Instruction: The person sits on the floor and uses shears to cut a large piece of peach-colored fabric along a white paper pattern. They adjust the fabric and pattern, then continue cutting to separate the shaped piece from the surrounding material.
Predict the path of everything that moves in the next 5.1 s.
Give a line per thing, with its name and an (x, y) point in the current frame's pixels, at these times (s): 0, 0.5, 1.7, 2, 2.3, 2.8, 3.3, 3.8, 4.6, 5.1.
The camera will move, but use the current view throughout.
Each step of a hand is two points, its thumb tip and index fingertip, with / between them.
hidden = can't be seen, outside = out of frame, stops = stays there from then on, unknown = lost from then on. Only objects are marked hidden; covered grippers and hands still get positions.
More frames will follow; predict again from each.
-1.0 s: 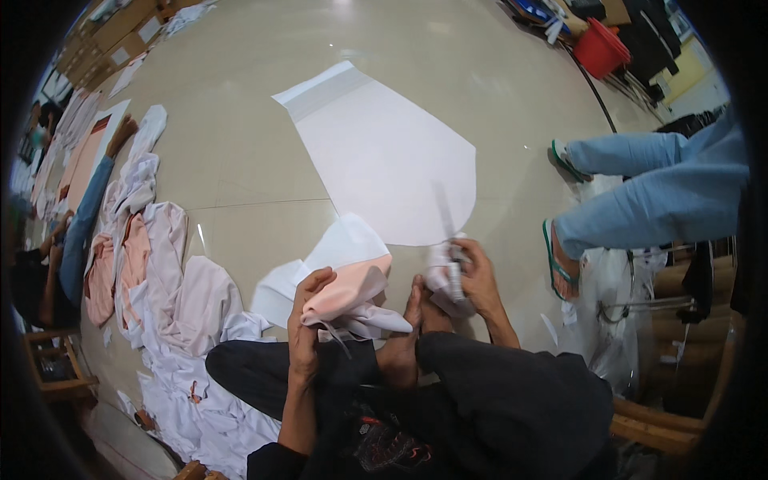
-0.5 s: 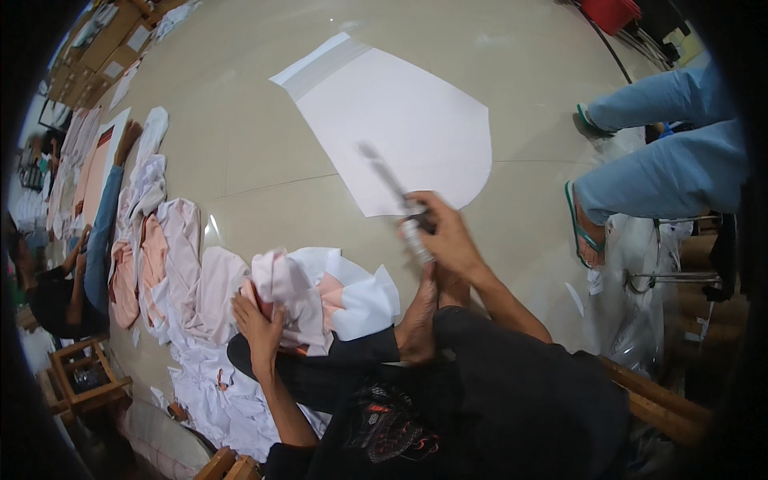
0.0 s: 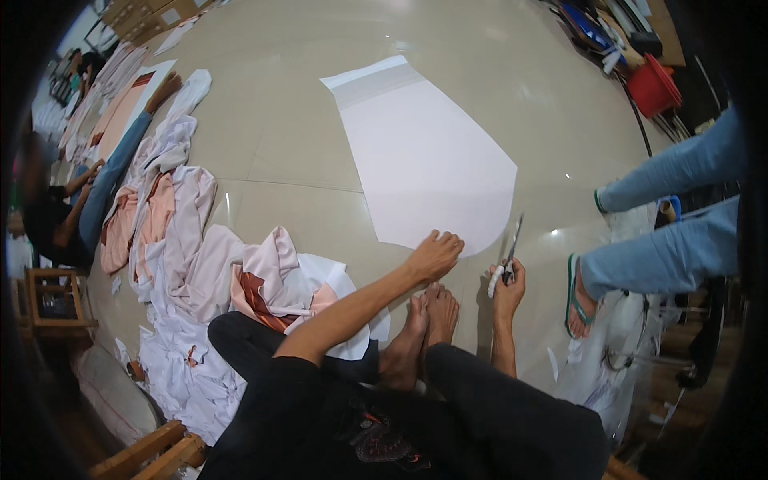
shears with white-wrapped handle: (509, 258) (532, 256) (453, 293) (436, 269) (436, 268) (433, 268) (428, 252) (426, 242) (420, 221) (415, 207)
pale pink fabric panel with grey and white band: (420, 162) (408, 121) (458, 178) stops
left hand: (452, 263)/(460, 242) (424, 148)/(411, 113) (382, 237)/(378, 222) (405, 250)/(402, 228) (412, 253)/(409, 227) (418, 259)/(411, 231) (416, 262)/(411, 232) unknown
right hand: (496, 267)/(511, 259) (516, 262)/(531, 254) (461, 302)/(453, 287) (440, 279)/(437, 262) (436, 276)/(435, 259) (429, 278)/(432, 261) (422, 260)/(426, 247) (422, 252)/(425, 238) (416, 231)/(419, 218) (410, 214)/(413, 204)

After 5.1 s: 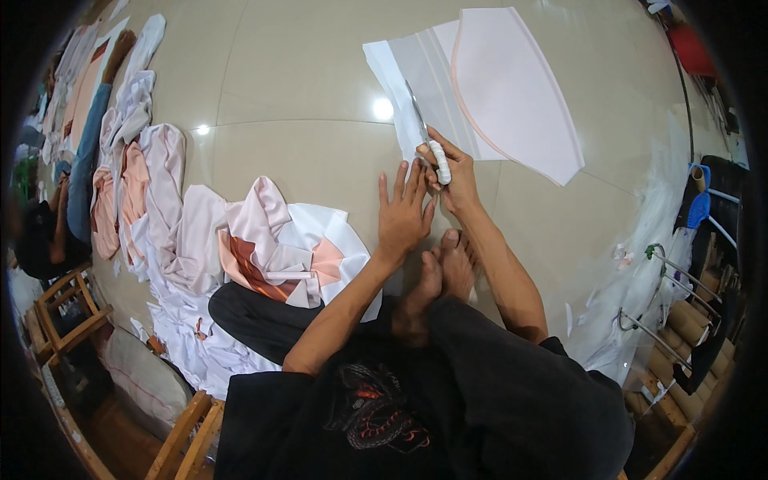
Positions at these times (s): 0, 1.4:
shears with white-wrapped handle: (427, 137) (410, 81)
right hand: (421, 149)/(424, 131) (408, 92)/(408, 77)

